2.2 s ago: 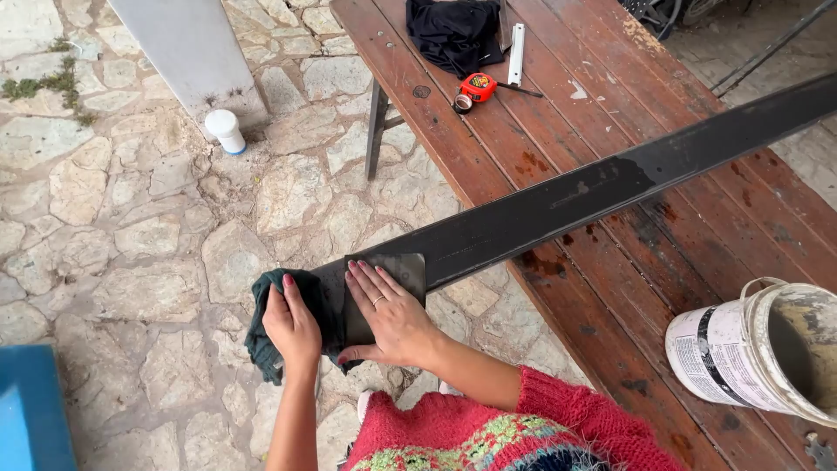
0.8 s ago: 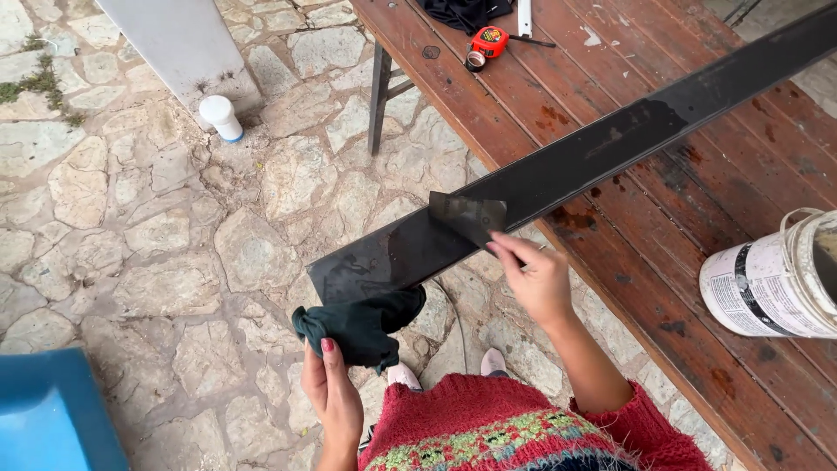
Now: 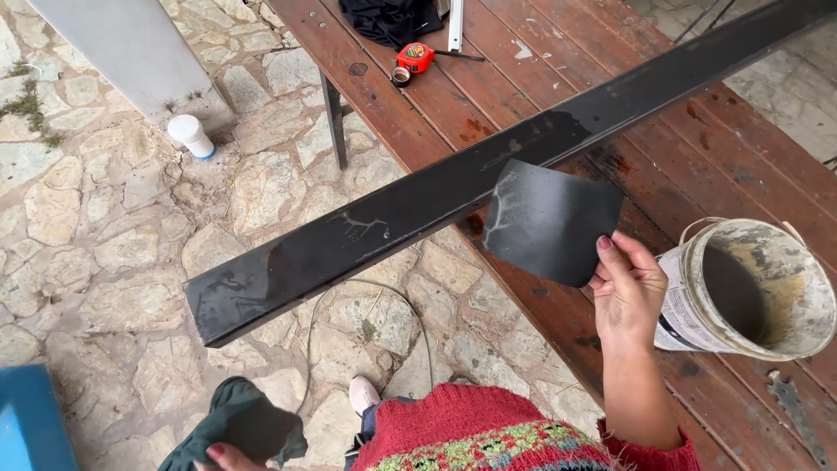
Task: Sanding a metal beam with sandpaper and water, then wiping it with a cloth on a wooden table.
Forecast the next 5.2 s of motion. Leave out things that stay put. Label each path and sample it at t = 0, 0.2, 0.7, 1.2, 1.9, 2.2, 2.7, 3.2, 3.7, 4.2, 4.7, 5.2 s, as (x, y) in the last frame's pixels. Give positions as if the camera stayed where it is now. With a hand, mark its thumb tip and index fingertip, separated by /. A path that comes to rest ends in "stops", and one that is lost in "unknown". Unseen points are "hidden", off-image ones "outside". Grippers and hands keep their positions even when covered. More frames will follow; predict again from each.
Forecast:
dark sandpaper sheet: (552, 224) (598, 230) (714, 268) (774, 296) (786, 273) (726, 280) (726, 266) (729, 271) outside (828, 220) (512, 130) (471, 183)
dark green cloth: (238, 425) (307, 392) (567, 204) (490, 184) (424, 197) (327, 254) (246, 292) (244, 291) (270, 273) (251, 286) (253, 294) (245, 292)
left hand: (231, 423)/(221, 401) (308, 398)/(311, 373) (531, 141)/(532, 163) (540, 163)/(505, 131) (477, 193)/(438, 153) (367, 224)/(319, 198) (285, 257)/(231, 239) (289, 255)/(234, 238) (286, 250)/(237, 232) (284, 252)/(235, 236) (289, 250)/(237, 237) (289, 250)/(241, 241)
right hand: (605, 244)/(610, 234) (643, 247)/(658, 240) (756, 298)/(778, 293) (815, 330)/(821, 328) (800, 291)/(806, 285) (715, 300)/(711, 301) (726, 295)/(700, 298) (730, 308)/(711, 291) outside outside (546, 114)/(550, 108) (463, 185)/(464, 158)

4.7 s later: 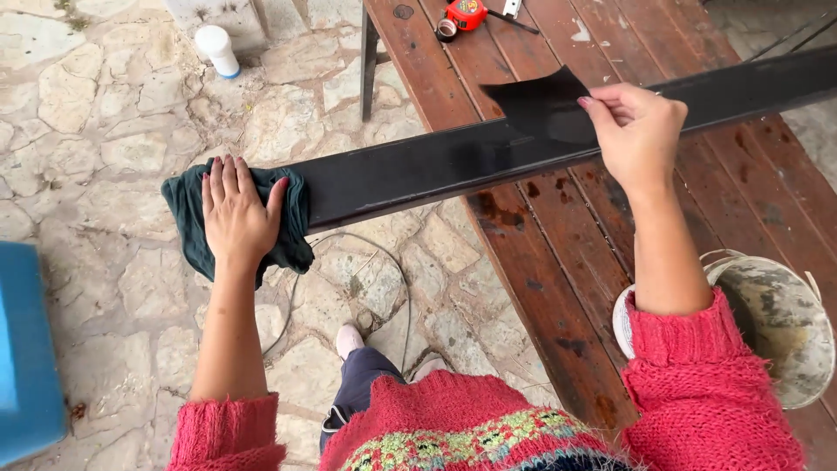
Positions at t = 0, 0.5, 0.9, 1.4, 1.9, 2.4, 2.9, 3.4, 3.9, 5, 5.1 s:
dark sandpaper sheet: (543, 107) (487, 157) (507, 139) (472, 152) (425, 176) (597, 124) (596, 120) (488, 172) (544, 138) (528, 161) (527, 163)
dark green cloth: (239, 218) (232, 214) (226, 208) (227, 206) (233, 211) stops
left hand: (284, 182)/(235, 157) (284, 183)/(239, 162) (283, 185)/(231, 154) (285, 185)/(235, 154) (286, 187)/(235, 155) (516, 271)/(578, 182) (665, 358)/(710, 356) (295, 165)/(264, 139) (270, 180)/(243, 163) stops
right hand: (583, 98)/(589, 91) (477, 156)/(485, 128) (460, 119)/(506, 96) (419, 138)/(469, 104) (364, 189)/(405, 139) (555, 85)/(610, 92) (557, 82)/(615, 84) (429, 196)/(453, 141) (489, 145)/(529, 106) (474, 189)/(501, 136) (476, 198)/(497, 143)

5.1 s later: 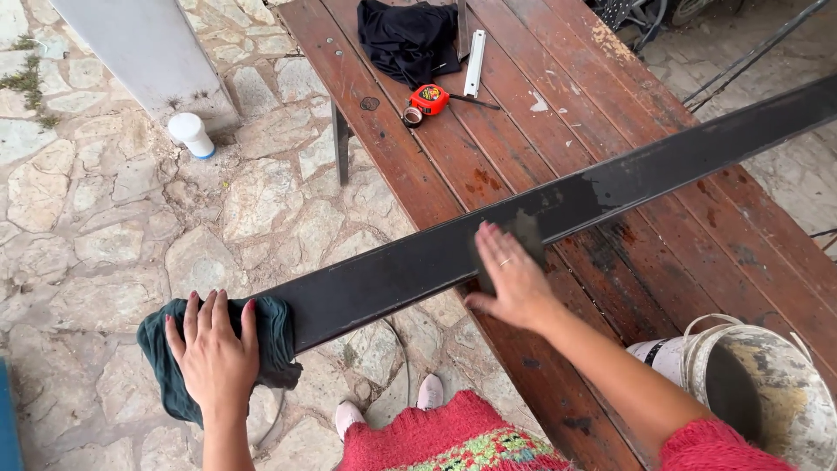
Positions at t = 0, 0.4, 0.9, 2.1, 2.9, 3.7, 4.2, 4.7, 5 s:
dark sandpaper sheet: (510, 255) (471, 278) (457, 269) (352, 312) (377, 293) (410, 278) (362, 301) (389, 305) (388, 264)
dark green cloth: (218, 353) (219, 353) (220, 356) (211, 362) (201, 358) (202, 356) (205, 355) (212, 356) (214, 355)
right hand: (464, 296)/(478, 234) (420, 325)/(440, 255) (396, 298)/(421, 236) (290, 391)/(299, 299) (306, 328)/(345, 257) (339, 292)/(382, 238) (291, 358)/(324, 274) (322, 365)/(347, 281) (318, 298)/(355, 231)

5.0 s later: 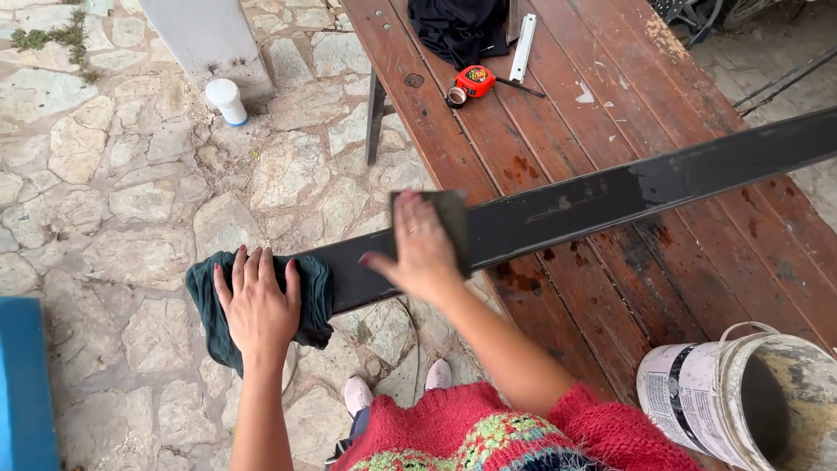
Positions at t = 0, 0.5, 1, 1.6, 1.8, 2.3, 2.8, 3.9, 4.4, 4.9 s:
dark sandpaper sheet: (429, 237) (426, 282) (476, 268) (545, 217) (458, 269) (495, 249) (550, 225) (507, 216) (481, 253) (487, 258)
right hand: (359, 263)/(398, 201) (363, 349)/(384, 259) (415, 318)/(442, 242) (473, 208)/(527, 177) (388, 304)/(427, 238) (429, 273)/(469, 218) (479, 223)/(528, 190) (434, 222)/(482, 178) (408, 279)/(450, 221) (423, 287)/(455, 225)

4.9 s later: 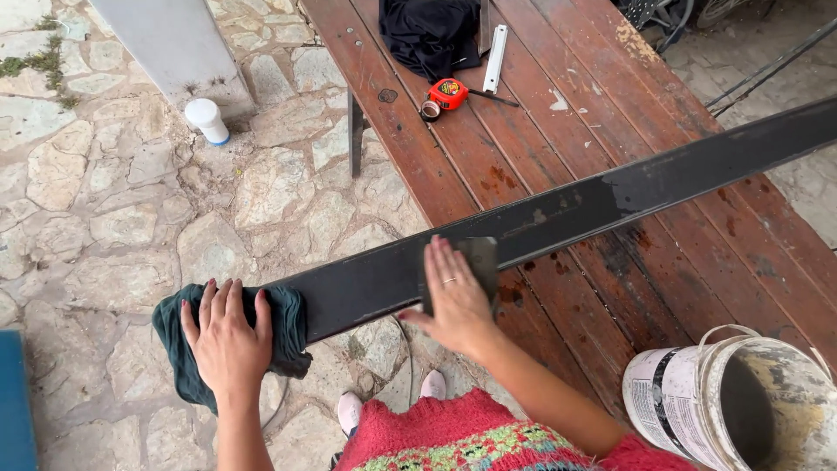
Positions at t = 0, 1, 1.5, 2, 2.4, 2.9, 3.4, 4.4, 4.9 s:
dark sandpaper sheet: (460, 279) (541, 246) (570, 231) (566, 239) (558, 254) (557, 243) (545, 238) (512, 255) (498, 260)
right hand: (396, 312)/(428, 246) (470, 241)/(517, 205) (510, 209)/(559, 190) (502, 226)/(549, 200) (490, 263)/(532, 223) (493, 236)/(536, 209) (478, 235)/(525, 203) (447, 257)/(499, 221) (426, 255)/(477, 222)

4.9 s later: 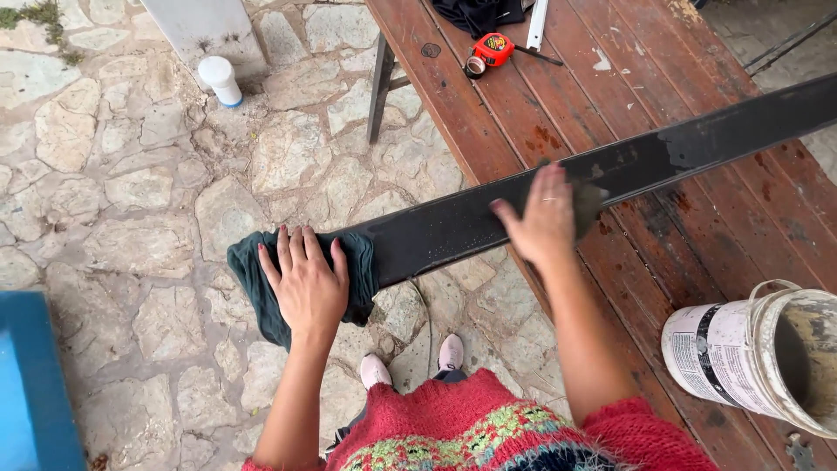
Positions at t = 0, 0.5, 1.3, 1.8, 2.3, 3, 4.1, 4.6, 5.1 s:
dark sandpaper sheet: (565, 207) (460, 249) (476, 246) (473, 247) (469, 244) (500, 224) (450, 267) (532, 225) (442, 250)
dark green cloth: (302, 281) (297, 286) (293, 289) (292, 288) (297, 287) (309, 286) (312, 279) (328, 282) (328, 282)
left hand: (336, 244)/(309, 230) (338, 244)/(311, 230) (337, 246)/(310, 230) (336, 246)/(309, 230) (337, 244)/(310, 228) (269, 261)/(230, 256) (279, 276)/(226, 275) (590, 248)/(588, 205) (503, 252)/(476, 205)
right hand: (492, 202)/(541, 170) (398, 309)/(420, 228) (413, 285)/(445, 219) (417, 280)/(440, 220) (412, 299)/(426, 231) (450, 237)/(477, 188) (392, 329)/(406, 250) (618, 242)/(608, 184) (483, 259)/(484, 211)

